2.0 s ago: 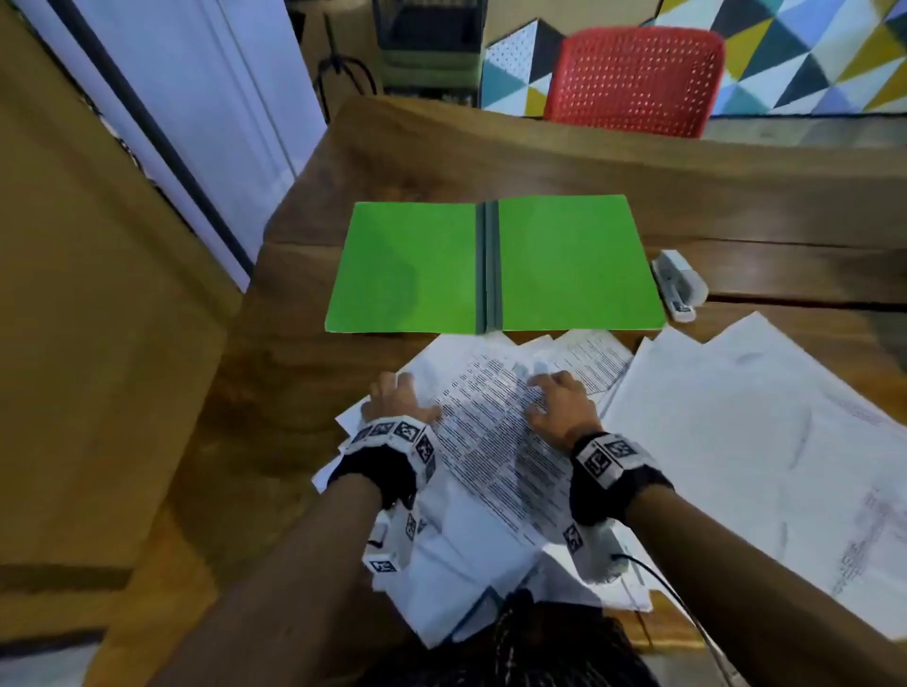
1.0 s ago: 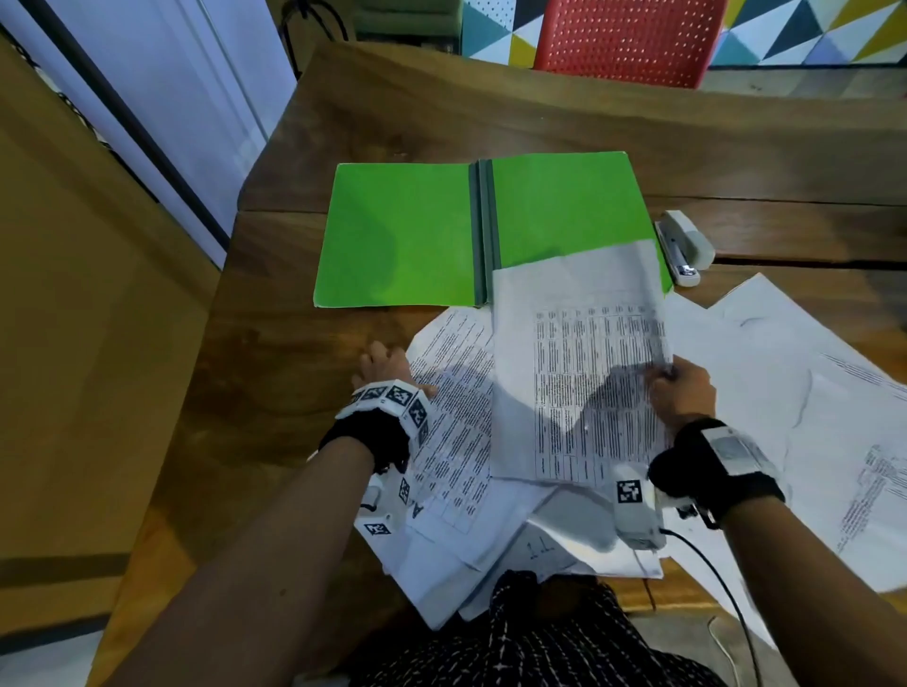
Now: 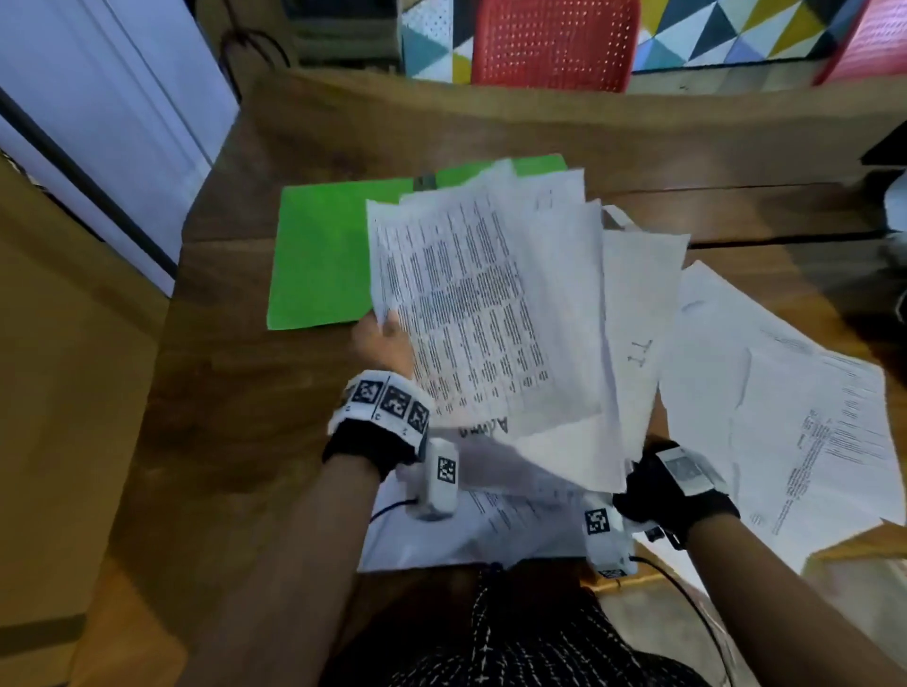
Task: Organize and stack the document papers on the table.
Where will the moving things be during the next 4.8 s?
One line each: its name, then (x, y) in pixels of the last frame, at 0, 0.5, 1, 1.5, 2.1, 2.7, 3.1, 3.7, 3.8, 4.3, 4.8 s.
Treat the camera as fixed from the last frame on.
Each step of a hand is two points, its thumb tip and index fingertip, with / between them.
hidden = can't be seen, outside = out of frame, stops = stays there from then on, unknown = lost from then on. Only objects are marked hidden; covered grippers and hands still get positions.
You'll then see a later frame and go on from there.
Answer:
stack of printed papers: (503, 326) (516, 409) (534, 402) (515, 382) (500, 416) (514, 409) (525, 417) (515, 385) (518, 377) (526, 345) (534, 359)
left hand: (387, 309)/(385, 319) (449, 385)/(447, 389) (461, 387)/(435, 375) (419, 372)/(406, 384) (450, 381)/(432, 389) (439, 378)/(422, 373) (435, 378)/(420, 380) (457, 380)/(446, 375) (450, 375)/(436, 359) (479, 350)/(483, 361) (460, 370)/(445, 382)
right hand: (626, 376)/(624, 380) (583, 403)/(599, 406) (634, 371)/(625, 395) (696, 276)/(689, 304) (482, 394)/(482, 420) (634, 281)/(634, 295) (686, 240)/(659, 229) (556, 371)/(561, 374) (607, 334)/(625, 339) (633, 382)/(620, 369) (642, 380)/(629, 380)

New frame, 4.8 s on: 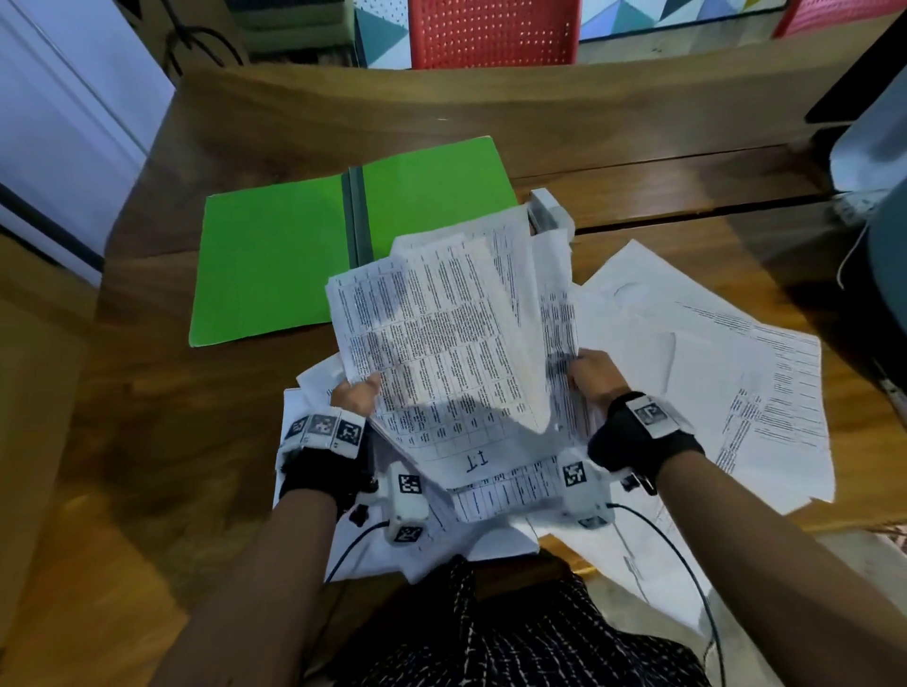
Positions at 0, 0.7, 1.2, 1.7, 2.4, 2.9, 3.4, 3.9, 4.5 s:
stack of printed papers: (456, 354) (484, 189) (495, 287) (535, 359) (524, 376) (509, 401) (518, 414) (487, 414) (470, 417)
left hand: (379, 373)/(372, 385) (389, 232)/(335, 201) (417, 327)/(408, 318) (416, 376)/(380, 395) (286, 208)/(251, 205) (419, 338)/(408, 362) (399, 390)/(347, 394) (362, 432)/(323, 442) (262, 336)/(253, 347)
right hand: (567, 366)/(554, 368) (568, 249)/(589, 225) (549, 330)/(549, 323) (591, 382)/(588, 382) (580, 398)/(580, 403) (596, 345)/(580, 368) (574, 392)/(580, 394) (550, 409)/(553, 404) (546, 415)/(547, 407)

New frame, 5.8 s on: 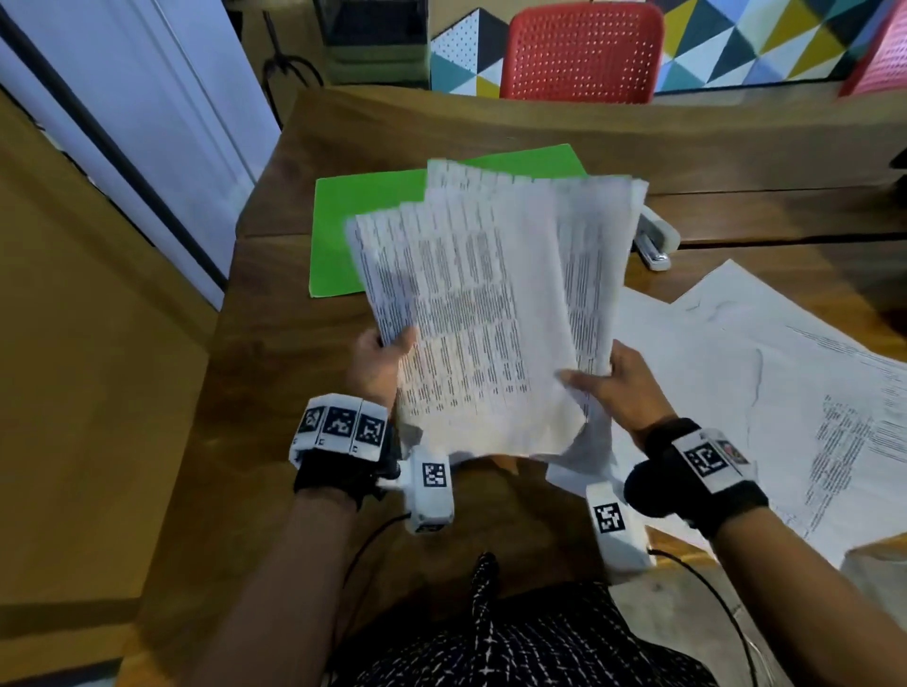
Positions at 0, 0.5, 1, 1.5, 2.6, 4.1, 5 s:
stack of printed papers: (496, 319) (487, 304) (480, 306) (478, 298) (467, 412) (616, 396) (616, 396)
stack of printed papers marked Admin: (772, 411) (772, 411) (772, 411) (772, 411) (772, 411) (663, 427) (670, 382)
left hand: (426, 322)/(418, 327) (462, 236)/(414, 229) (413, 250)/(394, 223) (458, 283)/(438, 265) (380, 388)/(381, 372) (610, 396)/(565, 366) (662, 402)/(647, 383)
right hand: (561, 377)/(559, 357) (574, 256)/(660, 213) (607, 299)/(644, 227) (565, 311)/(561, 261) (535, 412)/(542, 386) (751, 397)/(737, 346) (858, 354)/(845, 355)

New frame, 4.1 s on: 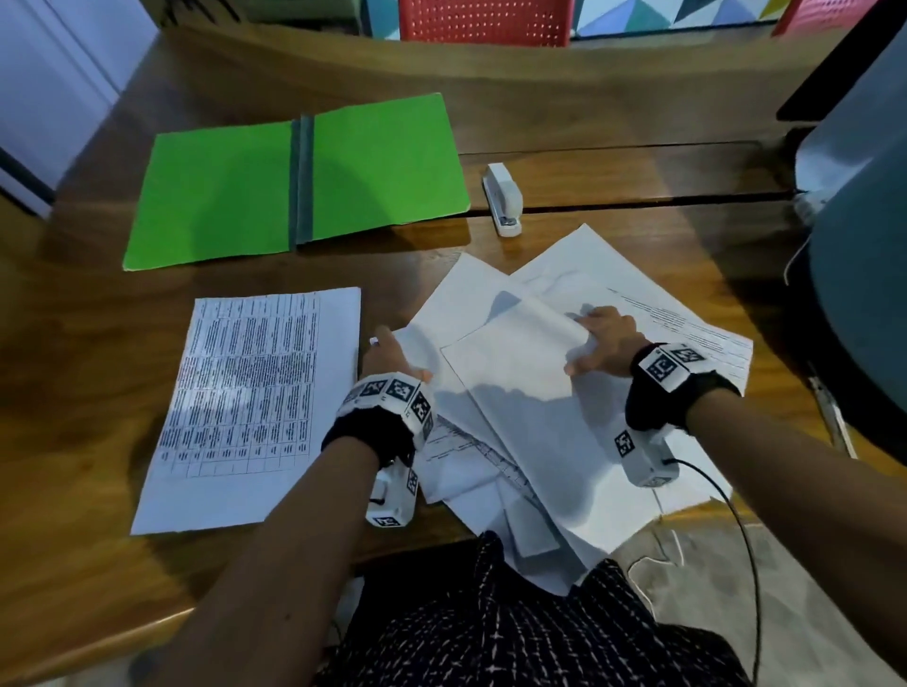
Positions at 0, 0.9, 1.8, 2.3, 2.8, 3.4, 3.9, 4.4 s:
stack of printed papers marked Admin: (546, 397) (563, 343) (550, 331) (542, 257) (553, 313) (666, 50) (601, 184) (552, 162)
left hand: (429, 374)/(390, 343) (485, 378)/(482, 357) (455, 322)/(447, 293) (432, 316)/(431, 320) (465, 348)/(449, 345) (465, 198)/(435, 167) (481, 184)/(466, 154) (411, 131)/(425, 138)
right hand: (563, 373)/(567, 319) (625, 331)/(618, 331) (611, 359)/(650, 293) (617, 334)/(641, 338) (577, 350)/(581, 345) (609, 231)/(635, 191) (643, 203)/(763, 141) (624, 197)/(633, 143)

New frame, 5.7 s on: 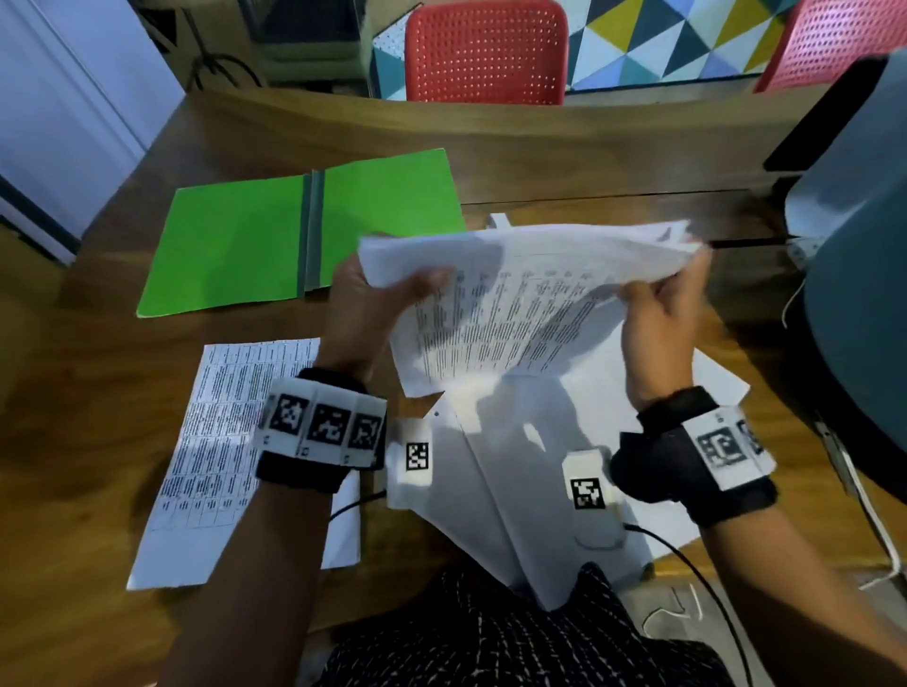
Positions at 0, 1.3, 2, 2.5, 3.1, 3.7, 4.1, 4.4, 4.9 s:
stack of printed papers marked Admin: (517, 300) (281, 439) hidden hidden hidden hidden hidden hidden hidden
small bunch of printed sheets: (539, 467) (539, 467) (524, 430) (566, 424) (531, 386) (507, 406) (510, 404) (513, 387) (504, 394)
left hand: (458, 277)/(428, 242) (207, 392)/(200, 390) (276, 369)/(262, 353) (452, 441)/(421, 424) (339, 240)/(323, 230) (524, 478)/(496, 461) (478, 420)/(404, 417) (439, 403)/(418, 403) (413, 376)/(418, 398)
right hand: (618, 288)/(647, 238) (354, 439)/(369, 408) (424, 438)/(455, 394) (535, 432)/(536, 421) (598, 380)/(601, 372) (617, 371)/(651, 345) (623, 386)/(681, 356) (645, 348)/(654, 337) (464, 412)/(481, 409)

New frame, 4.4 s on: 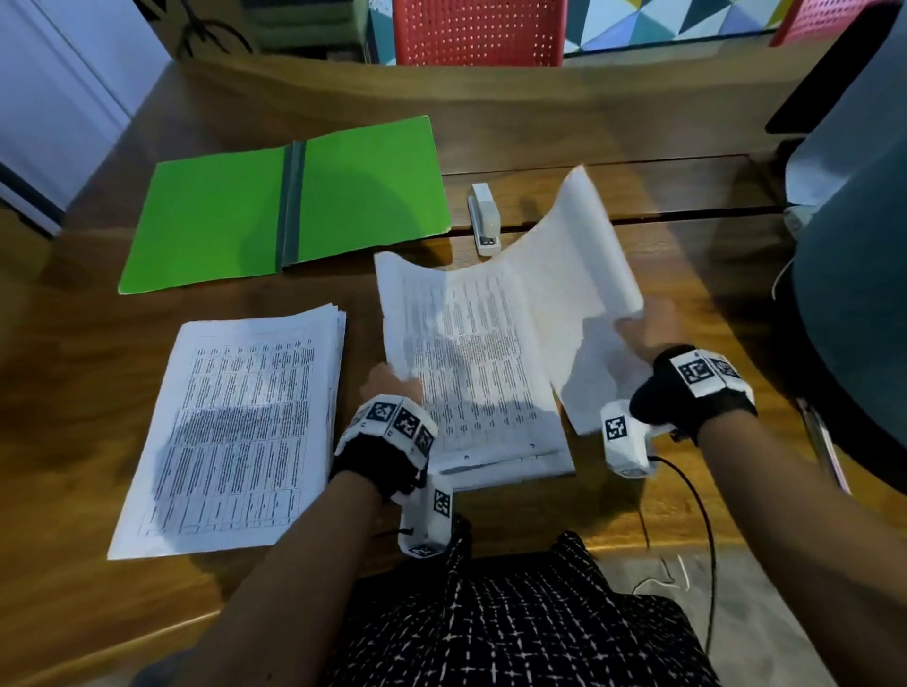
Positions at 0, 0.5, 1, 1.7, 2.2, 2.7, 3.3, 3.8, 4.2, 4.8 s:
stack of printed papers: (238, 428) (238, 428) (238, 428) (238, 428) (238, 428) (235, 429) (211, 272) (267, 287) (225, 288) (245, 252)
small bunch of printed sheets: (475, 361) (459, 366) (433, 311) (398, 309) (259, 352) (224, 424) hidden hidden hidden hidden
left hand: (411, 378)/(392, 377) (382, 350)/(392, 372) (385, 353)/(381, 346) (365, 327)/(354, 307) (203, 307)/(196, 295) (174, 395)/(171, 386) (171, 252)/(144, 231) (213, 273)/(225, 274) (216, 247)/(245, 209) (203, 284)/(201, 281)
right hand: (618, 322)/(631, 310) (427, 385)/(449, 383) (518, 328)/(507, 324) (499, 315)/(512, 279) (356, 355)/(364, 343) (312, 413)/(331, 389) (322, 285)/(360, 259) (335, 301)/(366, 277) (285, 190)/(273, 104) (368, 290)/(365, 274)

